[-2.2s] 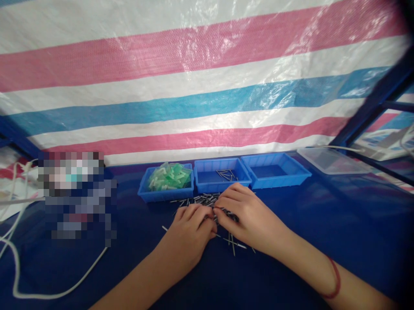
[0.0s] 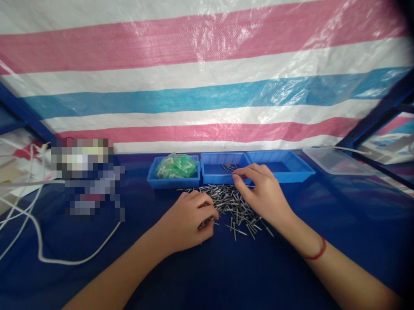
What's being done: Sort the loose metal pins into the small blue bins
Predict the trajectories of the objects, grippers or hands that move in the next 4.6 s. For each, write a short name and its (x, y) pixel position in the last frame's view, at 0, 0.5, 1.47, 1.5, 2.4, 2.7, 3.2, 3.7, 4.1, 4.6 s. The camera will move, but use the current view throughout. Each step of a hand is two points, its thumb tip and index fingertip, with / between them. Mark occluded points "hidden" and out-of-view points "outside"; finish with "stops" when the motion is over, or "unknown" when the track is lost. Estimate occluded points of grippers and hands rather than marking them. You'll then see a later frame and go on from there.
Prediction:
thin metal pin: hidden hidden (213, 200) (213, 200) (226, 175) hidden hidden hidden hidden hidden
left hand: (213, 221)/(217, 222) (216, 209)/(217, 210) (213, 204)/(217, 206) (213, 204)/(217, 206) (214, 204)/(214, 192) (226, 231)/(227, 218) (220, 225)/(219, 222) (218, 216)/(222, 212) (222, 222)/(220, 216) (230, 235)/(230, 226)
right hand: (236, 177)/(233, 177) (222, 196)/(219, 200) (218, 202)/(217, 203) (218, 202)/(217, 203) (232, 181)/(230, 182) (236, 174)/(236, 170) (230, 185)/(225, 183) (228, 188)/(224, 187) (227, 189)/(224, 191) (227, 190)/(223, 191)

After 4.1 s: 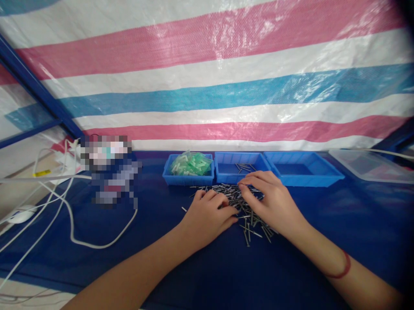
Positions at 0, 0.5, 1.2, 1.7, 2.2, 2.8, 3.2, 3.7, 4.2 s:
left hand: (237, 220)/(234, 214) (245, 233)/(245, 225) (233, 215)/(233, 209) (228, 222)/(232, 223) (233, 225)/(228, 225) (232, 240)/(227, 232) (229, 236)/(224, 232) (229, 200)/(224, 198) (231, 200)/(229, 193)
right hand: (243, 187)/(240, 189) (243, 188)/(238, 189) (243, 188)/(240, 190) (247, 185)/(243, 189) (242, 191)/(239, 194) (239, 194)/(236, 196) (238, 196)/(235, 200) (235, 207)/(227, 201) (233, 199)/(229, 200)

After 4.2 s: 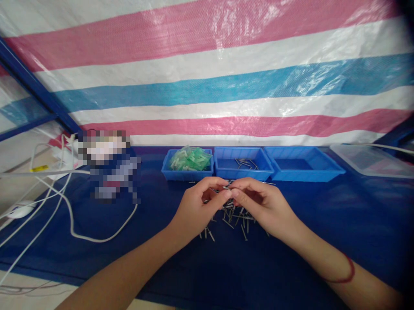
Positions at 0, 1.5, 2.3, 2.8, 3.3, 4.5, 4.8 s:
left hand: (230, 194)/(228, 188) (246, 240)/(244, 234) (225, 193)/(231, 195) (234, 202)/(232, 211) (227, 195)/(224, 192) (239, 233)/(236, 226) (238, 226)/(234, 221)
right hand: (233, 194)/(229, 195) (247, 176)/(244, 172) (234, 194)/(229, 198) (235, 197)/(230, 196) (238, 193)/(235, 195) (243, 183)/(239, 184) (241, 185)/(237, 186)

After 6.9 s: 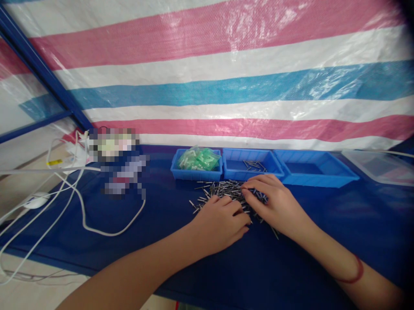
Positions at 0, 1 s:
left hand: (247, 229)/(244, 224) (241, 216)/(241, 216)

